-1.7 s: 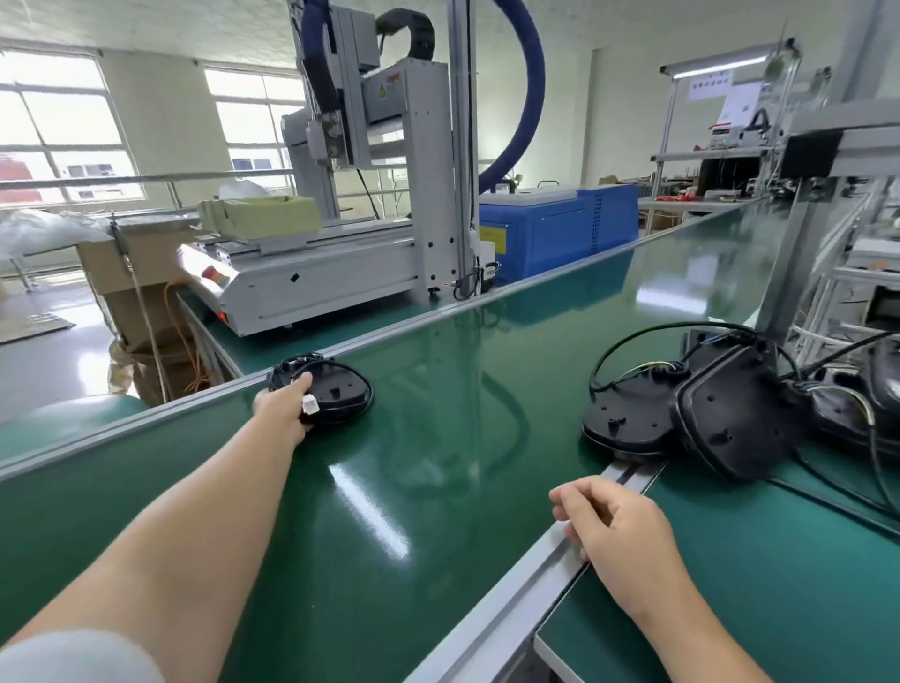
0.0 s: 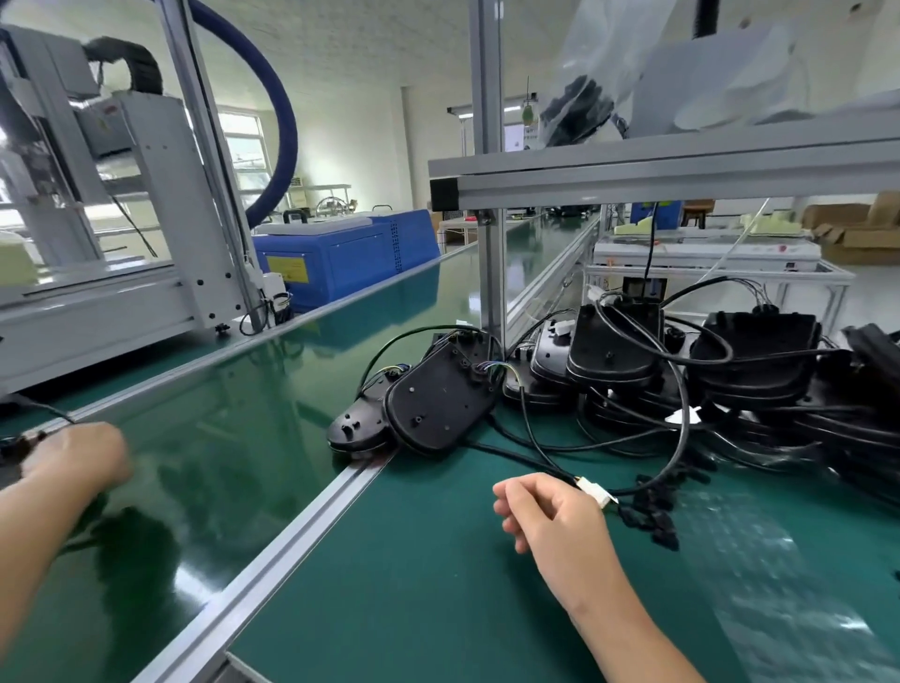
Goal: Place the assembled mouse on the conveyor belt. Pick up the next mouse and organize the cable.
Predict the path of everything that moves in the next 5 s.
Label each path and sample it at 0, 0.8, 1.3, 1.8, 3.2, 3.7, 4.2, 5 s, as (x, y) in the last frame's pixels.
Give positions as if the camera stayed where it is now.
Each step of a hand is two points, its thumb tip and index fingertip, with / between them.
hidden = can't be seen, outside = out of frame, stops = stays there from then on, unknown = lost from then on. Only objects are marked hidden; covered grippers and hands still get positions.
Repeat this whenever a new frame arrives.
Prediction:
black oval mouse housing with cable: (14, 459) outside outside hidden hidden hidden hidden hidden
black oval mouse housing with cable: (440, 399) (458, 396) (486, 349) (576, 468) outside outside (746, 660) (705, 681)
left hand: (113, 437)/(109, 443) (456, 376)/(425, 377) (448, 317)/(438, 319) (543, 451)/(555, 459) (614, 344)/(634, 362) (508, 302)/(532, 306) (450, 339)/(470, 337) (713, 552)/(722, 533)
right hand: (510, 486)/(492, 497) (525, 491)/(502, 499) (561, 430)/(563, 417) (749, 319)/(725, 334) (616, 378)/(600, 419) (535, 410)/(548, 426) (512, 481)/(509, 486) (716, 542)/(721, 548)

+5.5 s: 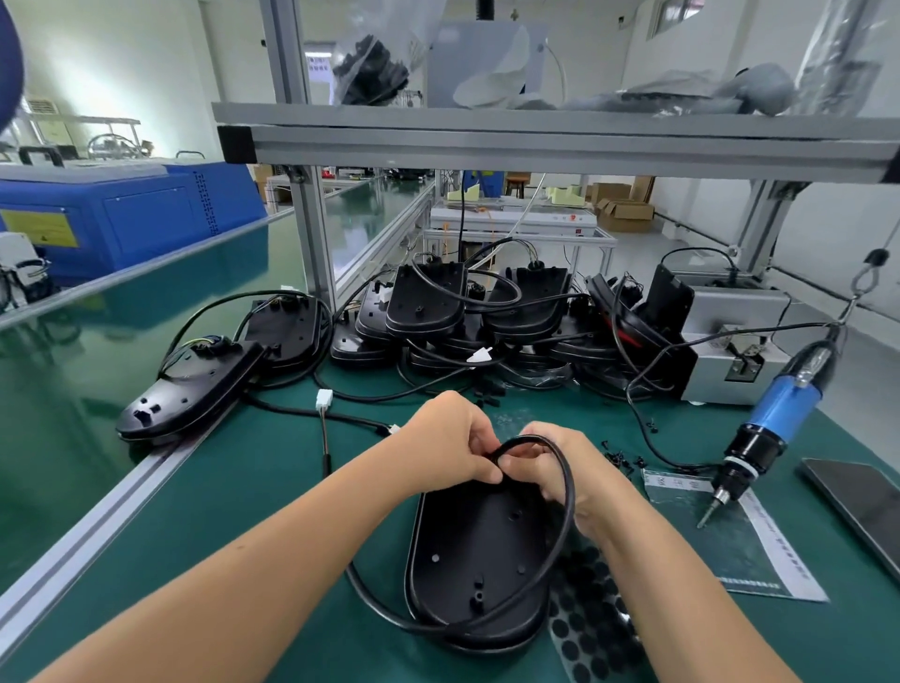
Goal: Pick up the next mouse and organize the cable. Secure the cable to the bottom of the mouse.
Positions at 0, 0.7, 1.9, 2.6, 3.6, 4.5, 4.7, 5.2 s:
black oval mouse housing with cable: (478, 555) (494, 583) (488, 569) (480, 581) (482, 579) (457, 589) stops
small black cable clip: hidden hidden (461, 428) (439, 441) (446, 442) (444, 474) stops
left hand: (502, 475)/(501, 459) (509, 497)/(502, 463) (458, 422)/(465, 417) (440, 430)/(438, 430) (438, 438)/(441, 434) (425, 460)/(429, 471) (434, 469)/(433, 480) (445, 461)/(446, 471)
right hand: (498, 467)/(507, 463) (498, 481)/(503, 472) (493, 449)/(467, 445) (447, 459)/(458, 464) (443, 452)/(456, 464) (454, 469)/(464, 481) (457, 469)/(463, 483) (461, 466)/(456, 480)

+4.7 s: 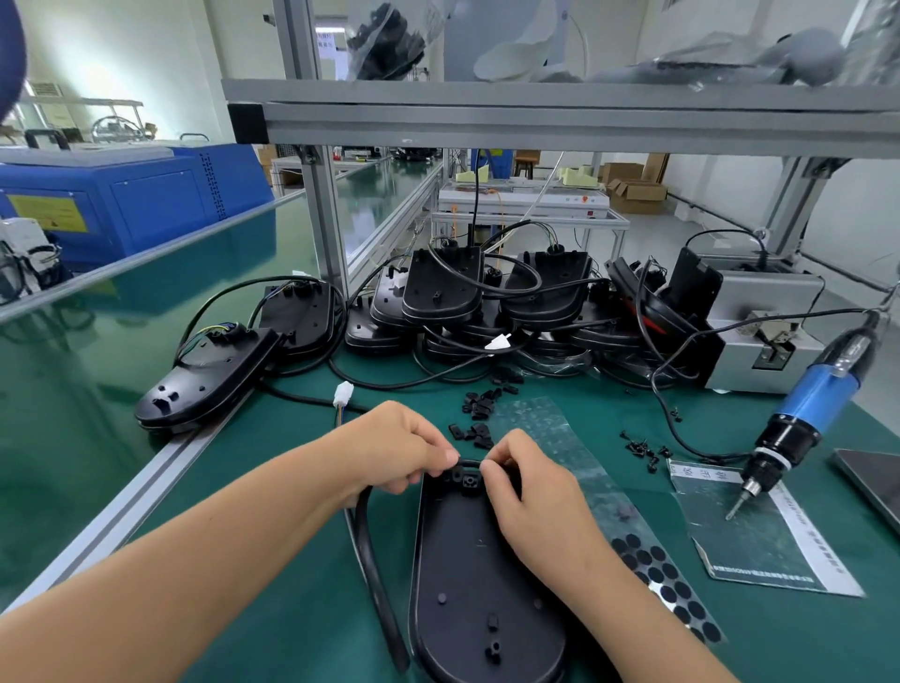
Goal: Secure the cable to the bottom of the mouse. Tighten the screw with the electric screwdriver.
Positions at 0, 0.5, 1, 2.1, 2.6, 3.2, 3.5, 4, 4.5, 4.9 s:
black oval mouse housing with cable: (485, 577) (483, 579) (484, 582) (512, 575) (513, 584) (524, 593) (526, 597) (524, 608) (513, 603) (513, 607)
small black cable clip: (468, 465) (471, 463) hidden hidden hidden hidden hidden (492, 483) (491, 487) hidden
left hand: (456, 459)/(456, 470) (468, 451)/(470, 461) (465, 446)/(445, 472) (448, 410)/(425, 436) (462, 472)/(445, 464) (312, 520)/(340, 531) (455, 439)/(431, 441) (485, 475)/(497, 469) (503, 443)/(516, 434) (610, 418)/(644, 428)
right hand: (481, 459)/(487, 474) (485, 456)/(479, 471) (473, 459)/(463, 450) (498, 459)/(482, 461) (503, 462)/(488, 465) (500, 464)/(482, 468) (502, 465)/(483, 463) (504, 470)/(507, 478) (541, 436)/(537, 441) (842, 408)/(831, 399)

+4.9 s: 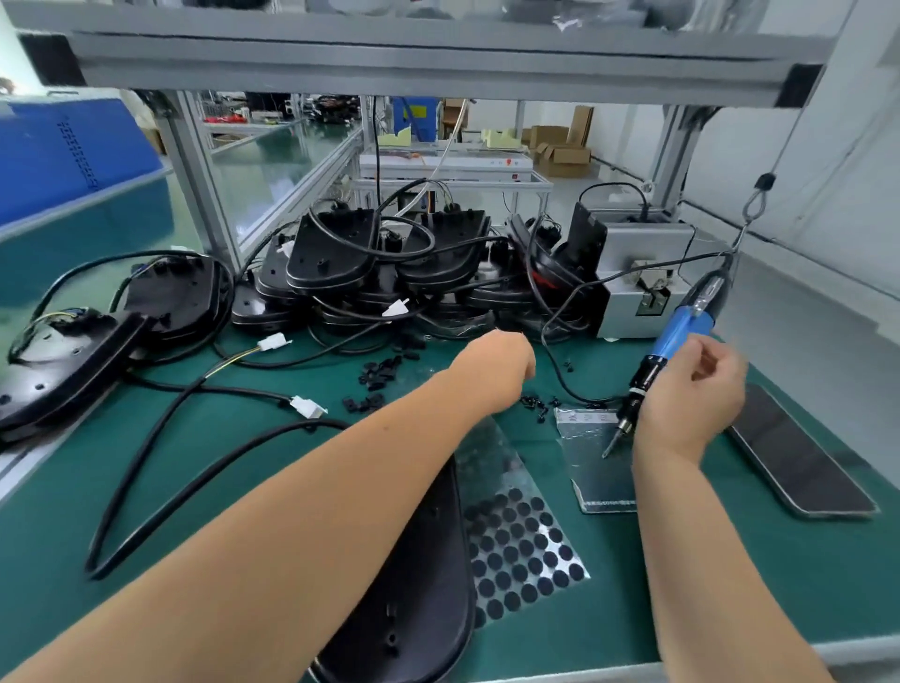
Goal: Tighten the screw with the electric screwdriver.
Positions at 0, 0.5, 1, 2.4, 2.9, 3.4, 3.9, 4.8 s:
black oval mouse housing with cable: (401, 577) (401, 577) (401, 577) (408, 562) (410, 565) (410, 566) (412, 567) (347, 581)
blue and black electric screwdriver: (681, 338) (687, 322) (646, 196) (535, 222) (458, 252) (406, 266) (349, 278) (363, 280)
small black cable clip: hidden hidden hidden hidden (385, 456) (383, 457) (377, 458) (357, 473)
small black screw: hidden hidden (415, 354) (398, 433) (367, 446) (349, 449) (341, 452) (331, 466)
left hand: (504, 374)/(534, 380) (509, 362)/(519, 369) (413, 352)/(435, 352) (376, 431)/(382, 432) (395, 424)/(389, 437) (396, 430)/(384, 447) (395, 431)/(373, 446) (380, 439)/(370, 453)
right hand: (697, 343)/(690, 336) (672, 320)/(644, 334) (585, 187)/(568, 193) (554, 216)/(474, 246) (506, 243)/(434, 256) (443, 257)/(396, 274) (387, 269)/(347, 296) (438, 255)/(341, 326)

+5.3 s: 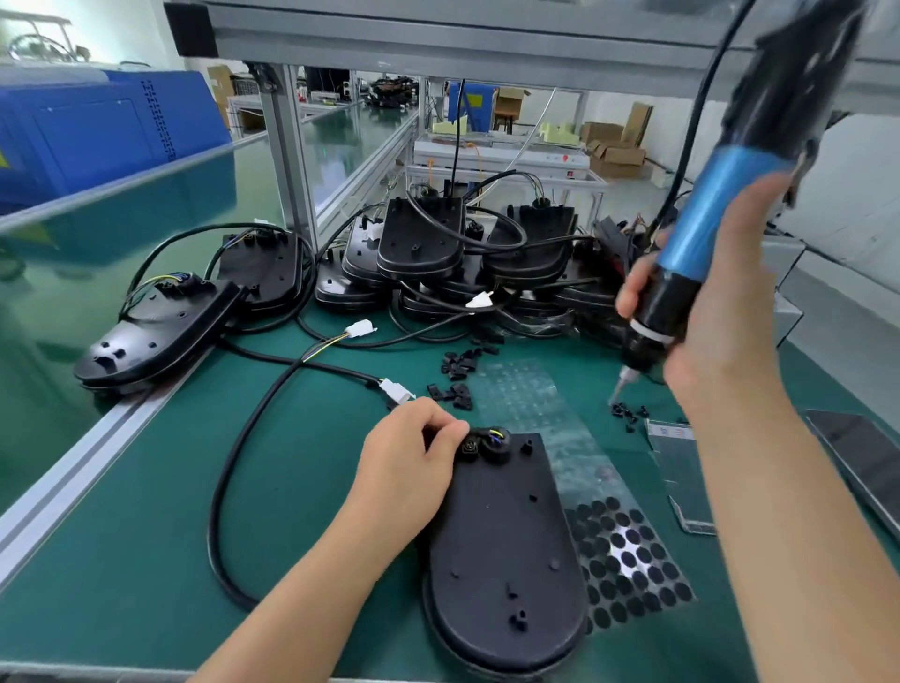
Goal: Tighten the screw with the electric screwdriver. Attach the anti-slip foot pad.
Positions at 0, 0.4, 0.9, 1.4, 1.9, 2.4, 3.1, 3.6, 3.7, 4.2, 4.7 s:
black oval mouse housing with cable: (503, 549) (480, 532) (481, 532) (481, 532) (481, 532) (481, 532) (481, 532) (481, 532) (481, 532) (479, 537) (479, 539)
blue and black electric screwdriver: (720, 211) (822, 355) (780, 349) (787, 356) stops
clear sheet of round black foot pads: (584, 486) (584, 486) (607, 494) (593, 497) (591, 498) (595, 497) (594, 496) (564, 437) stops
round black foot pad: hidden hidden hidden hidden hidden hidden (617, 506) (539, 485) (518, 483) (512, 486) (510, 485)
left hand: (460, 416)/(459, 437) (439, 408)/(441, 428) (649, 560)/(580, 486) (631, 527)/(589, 474) (628, 522)/(593, 484) (629, 527)/(594, 472) (629, 524)/(591, 468) (466, 368)/(483, 357) (461, 382)/(439, 391) (471, 392)/(457, 402) (477, 398)/(462, 409)
right hand: (785, 173)/(658, 234) (823, 332)/(798, 363) (737, 396)/(742, 373) (609, 509)/(604, 483) (617, 512)/(617, 500) (621, 501)/(621, 482) (620, 500)/(627, 500) (532, 485)/(553, 499) (513, 482)/(527, 487) (505, 487)/(510, 492) (508, 481)/(511, 492)

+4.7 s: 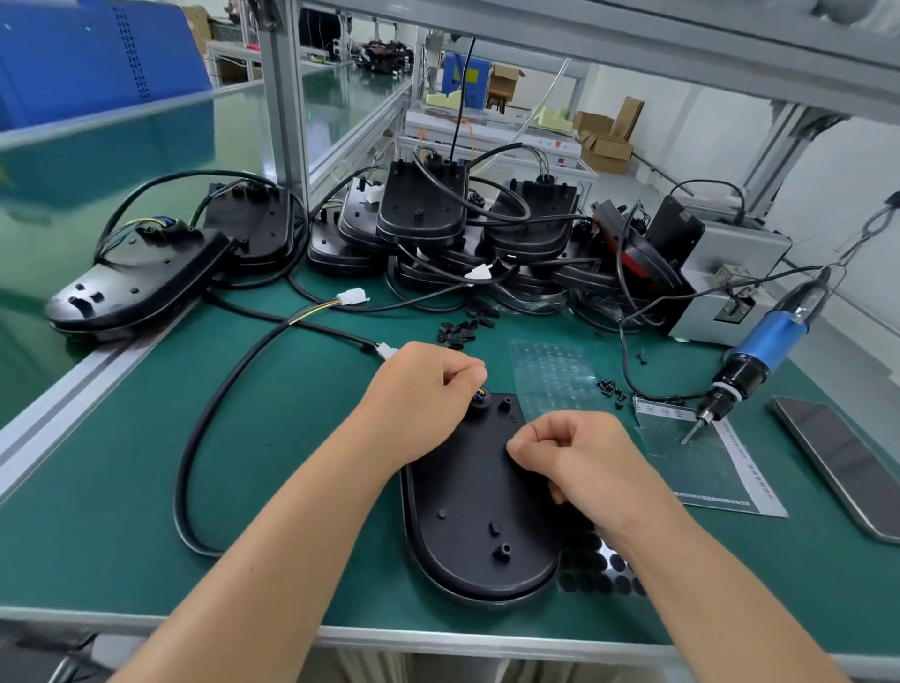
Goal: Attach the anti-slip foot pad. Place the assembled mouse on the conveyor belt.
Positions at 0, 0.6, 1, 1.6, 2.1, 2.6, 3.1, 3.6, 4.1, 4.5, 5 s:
black oval mouse housing with cable: (480, 497) (480, 496) (479, 497) (480, 497) (478, 492) (474, 487) (481, 496) (481, 480) (316, 408) outside outside
left hand: (480, 363)/(465, 373) (480, 369)/(485, 385) (476, 367)/(479, 384) (477, 371)/(464, 400) (420, 328)/(428, 325) (249, 358)/(229, 373) (519, 290)/(516, 302) (387, 380)/(395, 396) (300, 336)/(278, 308) outside outside
right hand: (506, 446)/(510, 455) (506, 443)/(509, 454) (505, 443)/(510, 455) (502, 444)/(510, 453) (525, 433)/(538, 423) (522, 415)/(525, 417) (512, 397)/(509, 413) (532, 412)/(516, 392) (373, 358)/(362, 332) (207, 349)/(194, 352) (207, 377)/(186, 397)

